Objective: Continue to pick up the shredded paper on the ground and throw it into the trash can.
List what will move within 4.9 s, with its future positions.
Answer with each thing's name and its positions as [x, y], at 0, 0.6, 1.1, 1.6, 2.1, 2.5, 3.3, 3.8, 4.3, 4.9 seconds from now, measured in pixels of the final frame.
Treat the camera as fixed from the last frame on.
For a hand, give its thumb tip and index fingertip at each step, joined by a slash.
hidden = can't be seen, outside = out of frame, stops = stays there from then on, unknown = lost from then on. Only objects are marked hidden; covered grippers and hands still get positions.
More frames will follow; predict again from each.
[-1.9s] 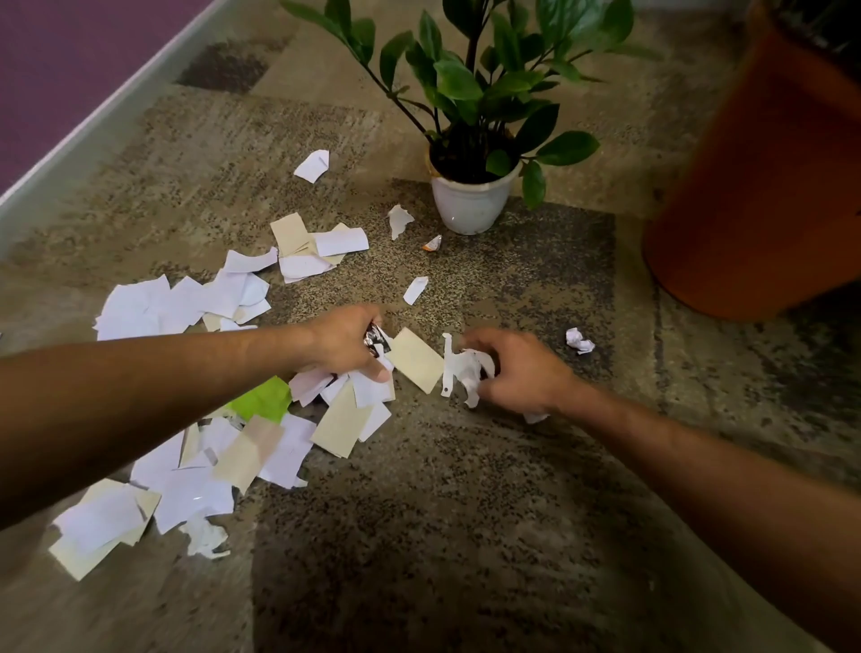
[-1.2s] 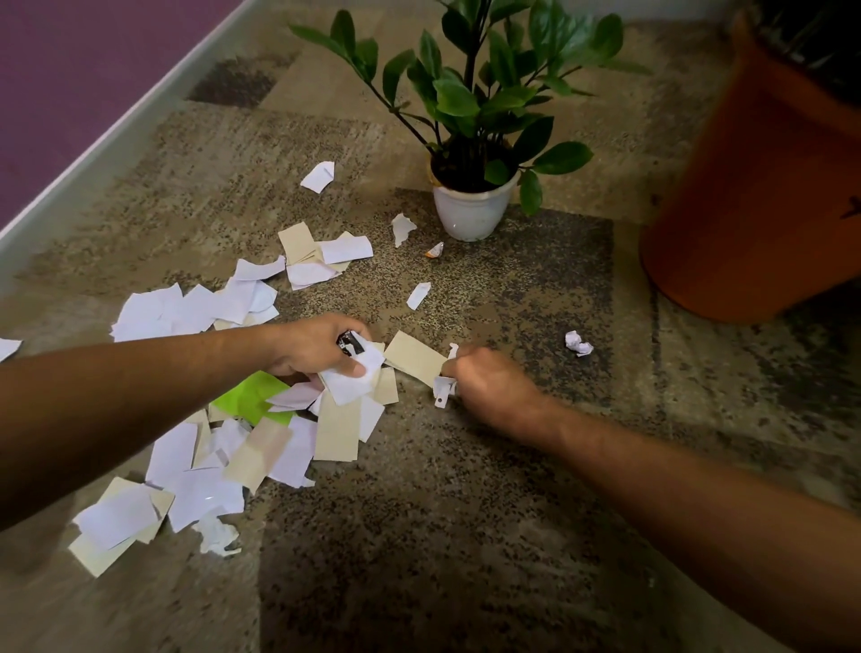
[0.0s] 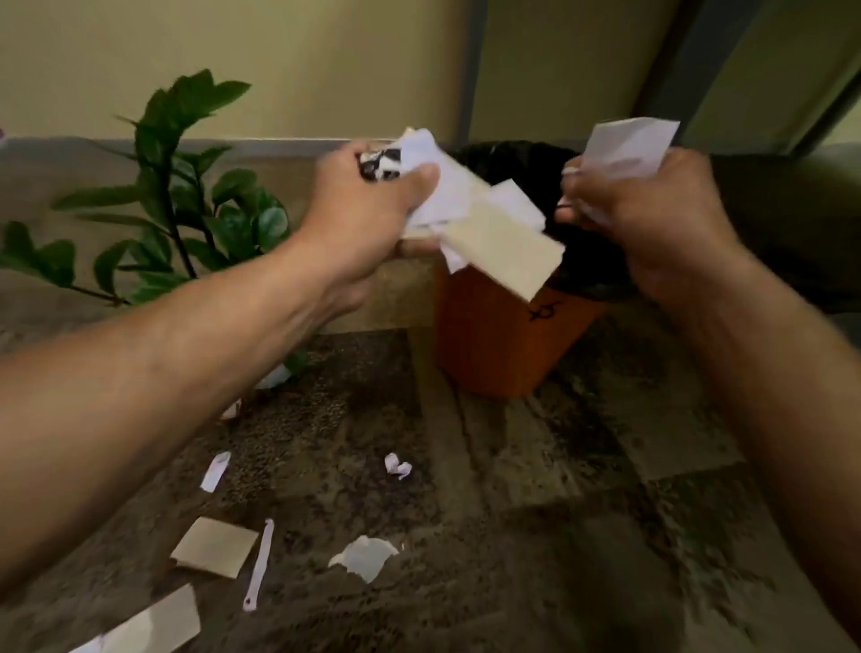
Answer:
beige paper card: [214, 547] [214, 547] [214, 547] [214, 547] [236, 573] [235, 566] [445, 205] hidden hidden hidden
long thin white strip: [258, 565] [258, 565] [258, 565] [258, 565] [226, 615] [247, 569] [435, 164] hidden hidden hidden
small crumpled paper ball: [397, 466] [397, 466] [397, 466] [379, 489] [361, 511] [345, 532] [497, 198] hidden hidden hidden
ragged white paper scrap: [365, 557] [365, 557] [365, 557] [353, 551] [353, 542] [344, 564] [487, 227] hidden hidden hidden
bunch of white and cream paper pieces: [148, 627] [148, 627] [148, 627] [148, 627] [148, 627] [148, 627] [148, 627] [148, 627] [148, 627] outside
left hand: [433, 170]/[415, 160] [436, 141]/[434, 167] [266, 464]/[252, 455] [268, 595]/[256, 508] [239, 578]/[250, 545] [222, 566]/[224, 568] [473, 201]/[459, 190] [438, 157]/[433, 160] [45, 591]/[57, 553] outside
right hand: [564, 175]/[568, 167] [509, 145]/[510, 146] [344, 456]/[360, 423] [341, 579]/[358, 505] [360, 537]/[350, 540] [333, 539]/[328, 540] [492, 195]/[498, 184] [522, 176]/[502, 163] [173, 521]/[193, 483] outside/[48, 644]

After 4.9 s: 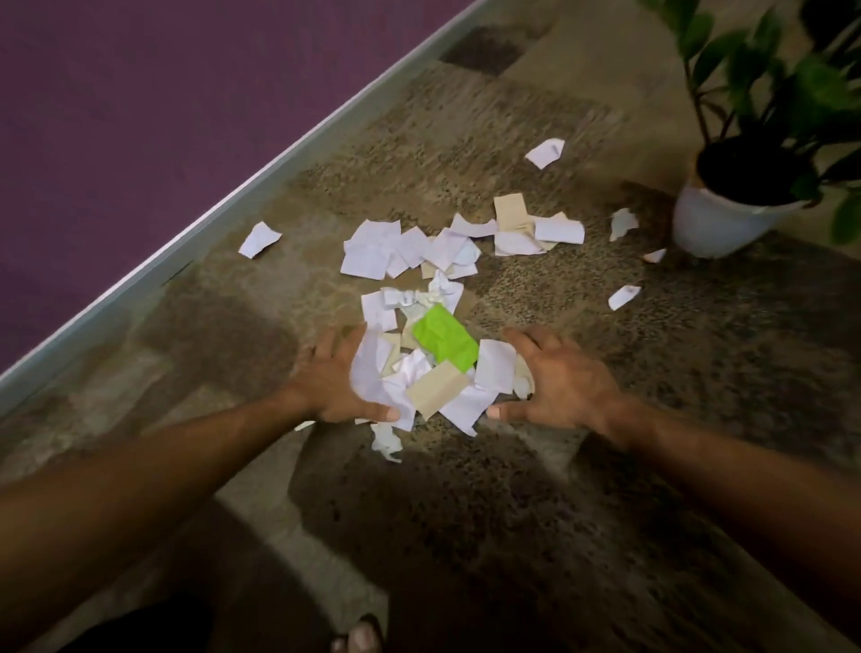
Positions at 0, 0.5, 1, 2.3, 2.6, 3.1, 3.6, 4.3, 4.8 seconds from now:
bunch of white and beige paper pieces: [393, 377] [422, 384] [430, 377] outside outside hidden hidden hidden hidden
bunch of white and cream paper pieces: [492, 374] [465, 394] [486, 402] hidden hidden hidden hidden hidden hidden
bright green paper: [445, 337] [445, 337] [445, 337] [445, 337] [445, 337] [445, 337] [445, 337] [445, 337] [464, 333]
left hand: [406, 412]/[366, 321] [435, 418]/[418, 343] [426, 394]/[428, 367] outside outside unknown
right hand: [485, 409]/[503, 328] [450, 414]/[454, 355] [503, 397]/[492, 378] outside unknown

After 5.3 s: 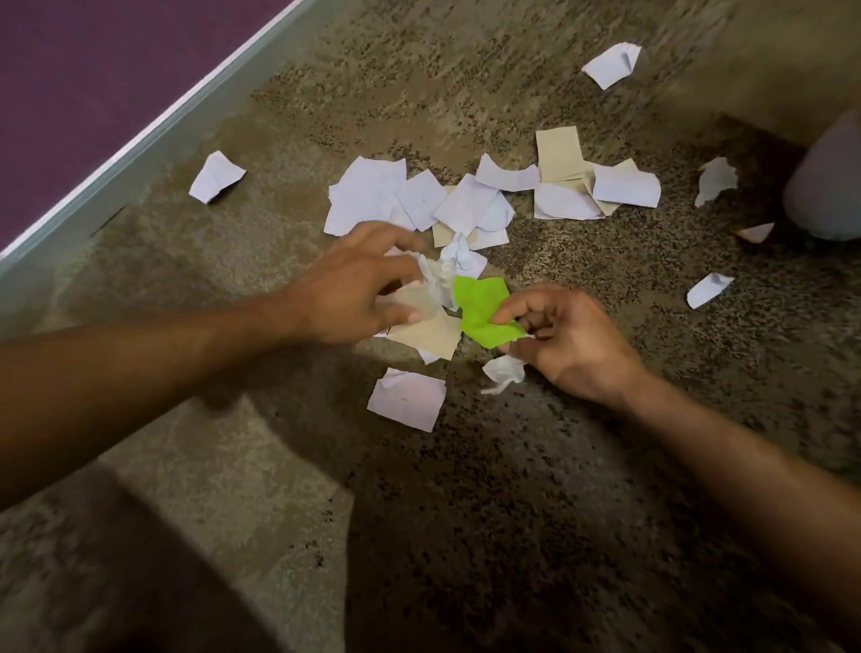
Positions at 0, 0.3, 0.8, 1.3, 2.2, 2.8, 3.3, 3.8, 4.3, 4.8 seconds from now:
bright green paper: [486, 311] [465, 340] [455, 328] [495, 298] [480, 327] [515, 351] [572, 356] [711, 388] outside hidden
bunch of beige and crumpled white papers: [424, 316] [404, 330] [394, 327] [422, 314] [432, 334] [408, 334] [375, 334] [517, 344] outside hidden
white paper square: [406, 400] [406, 400] [396, 390] [472, 353] [476, 292] [528, 323] [590, 332] [758, 370] outside hidden
ragged white tissue scrap: [503, 373] [495, 394] hidden hidden hidden hidden hidden hidden hidden hidden
left hand: [414, 316]/[414, 293] [460, 316]/[479, 252] [456, 293]/[469, 246] [437, 293]/[432, 257] [460, 366]/[423, 294] [429, 340]/[426, 323] [371, 361]/[388, 307] [551, 364]/[509, 355] unknown
right hand: [499, 350]/[491, 324] [460, 388]/[467, 342] [421, 398]/[411, 371] [499, 350]/[474, 341] [460, 348]/[464, 275] [514, 332]/[516, 315] [567, 351]/[574, 327] [718, 390]/[720, 361] outside unknown

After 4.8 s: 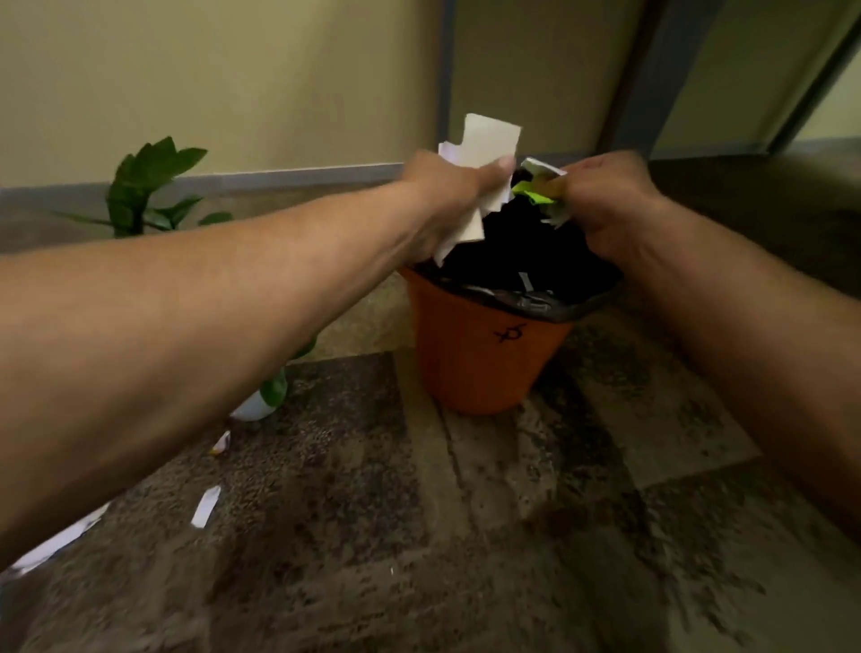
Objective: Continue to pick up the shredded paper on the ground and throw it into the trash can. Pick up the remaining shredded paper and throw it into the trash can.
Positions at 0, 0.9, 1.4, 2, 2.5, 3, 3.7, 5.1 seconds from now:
white paper rectangle: [100, 486] [100, 486] [100, 486] [100, 486] [100, 486] [76, 497] [56, 553] [56, 553]
torn greyish paper scrap: [175, 432] [175, 432] [175, 432] [175, 432] [175, 432] [157, 457] [131, 494] [124, 498]
left hand: [517, 164]/[488, 178] [198, 295]/[210, 307] outside outside outside outside outside [30, 435]/[49, 408]
right hand: [517, 190]/[528, 190] [226, 297]/[223, 258] [76, 529]/[70, 485] [148, 531]/[167, 471] [134, 511]/[158, 454] [86, 525]/[99, 477] [107, 510]/[132, 471] [114, 519]/[137, 471]

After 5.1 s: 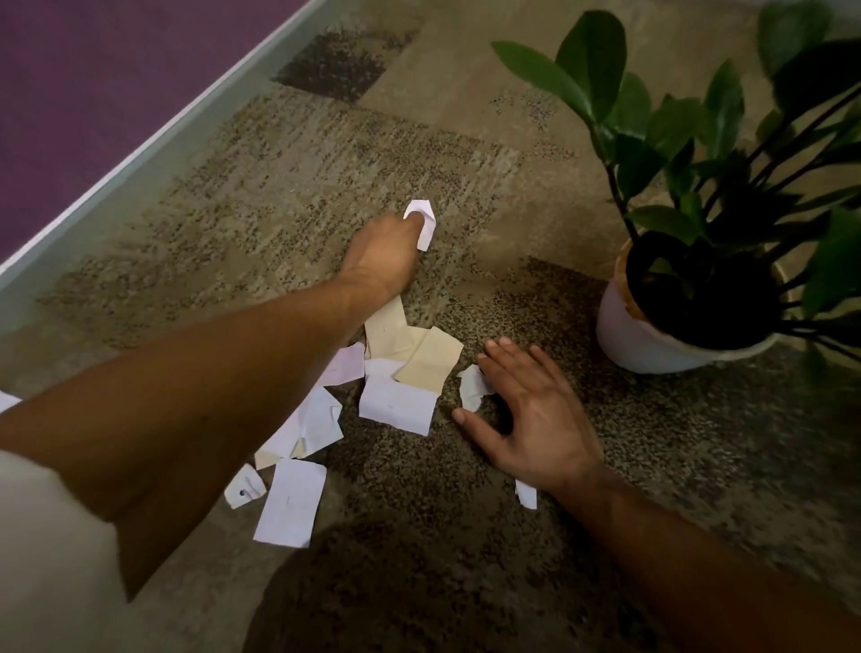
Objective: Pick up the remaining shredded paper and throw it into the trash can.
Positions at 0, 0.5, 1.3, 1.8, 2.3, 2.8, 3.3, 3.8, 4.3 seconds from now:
bunch of white paper sheets: [303, 421] [303, 421] [303, 421] [303, 421] [303, 421] [299, 419] [343, 405] [339, 426] [334, 473]
creased white paper scrap: [421, 222] [411, 211] [431, 356] stops
angular white paper scrap: [8, 400] [8, 400] [8, 400] outside [102, 353] [254, 344] [346, 335] [337, 343] [322, 354]
white paper rectangle: [398, 404] [398, 404] [398, 404] [398, 404] [398, 404] [398, 404] [398, 404] [398, 404] [405, 428]
white rectangular note: [291, 502] [291, 502] [291, 502] [291, 502] [291, 502] [307, 511] [384, 556] stops
left hand: [398, 249]/[416, 224] [431, 245]/[411, 239] [266, 348]/[257, 324] [53, 393]/[27, 389] [110, 385]/[113, 365] [282, 404]/[271, 359] [403, 423]/[382, 334] [379, 443]/[355, 368] [357, 452]/[341, 426]
right hand: [459, 407]/[481, 354] [461, 406]/[482, 356] [465, 408]/[482, 358] [462, 411]/[481, 358] [464, 410]/[481, 358] [464, 407]/[479, 357] [467, 403]/[482, 347] [453, 423]/[458, 359] [403, 436]/[392, 408]

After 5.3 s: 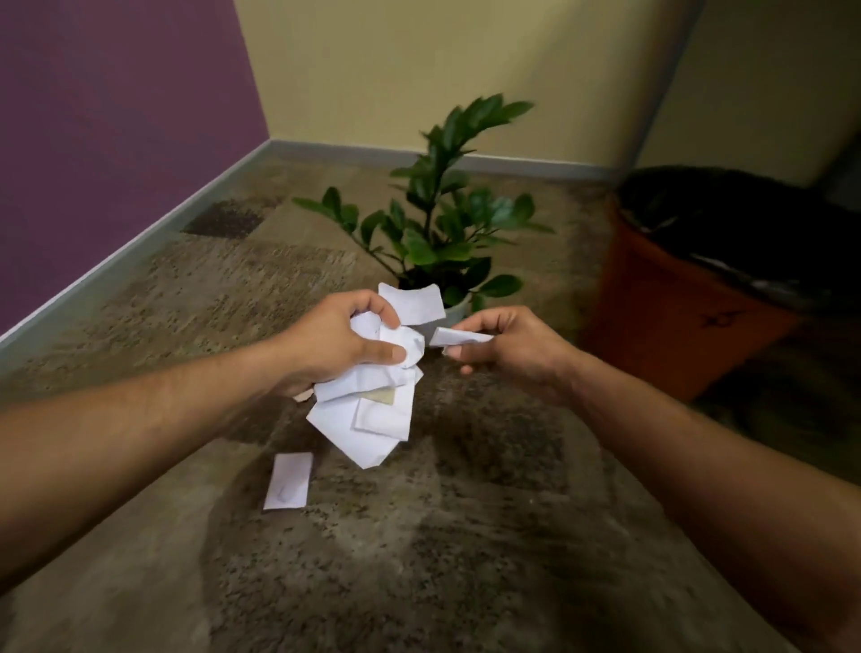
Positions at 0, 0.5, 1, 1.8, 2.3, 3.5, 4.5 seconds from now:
bunch of white paper sheets: [374, 384] [655, 228] [707, 237] hidden hidden hidden hidden
creased white paper scrap: [307, 357] [307, 357] [307, 357] [307, 357] [307, 357] [315, 384] [279, 420]
white paper rectangle: [460, 337] [780, 175] [769, 195] hidden hidden hidden hidden
bunch of beige paper cards: [295, 369] [295, 369] [295, 369] [295, 369] hidden [309, 358] [301, 421]
small orange and white scrap: hidden [354, 401] [354, 401] [354, 401] [354, 401] [354, 401] [350, 450]
short white paper slip: [370, 419] [370, 419] [370, 419] [370, 419] [370, 419] [370, 419] [395, 485]
left hand: [405, 355]/[396, 328] [717, 192]/[698, 163] [770, 166]/[743, 179] [484, 218]/[479, 199] [330, 385]/[322, 352] [336, 397]/[329, 370] [276, 443]/[297, 415]
right hand: [452, 360]/[450, 347] [772, 196]/[789, 177] [771, 182]/[780, 186] [505, 236]/[509, 221] [344, 375]/[357, 337] [326, 450]/[339, 387] [358, 454]/[335, 445]

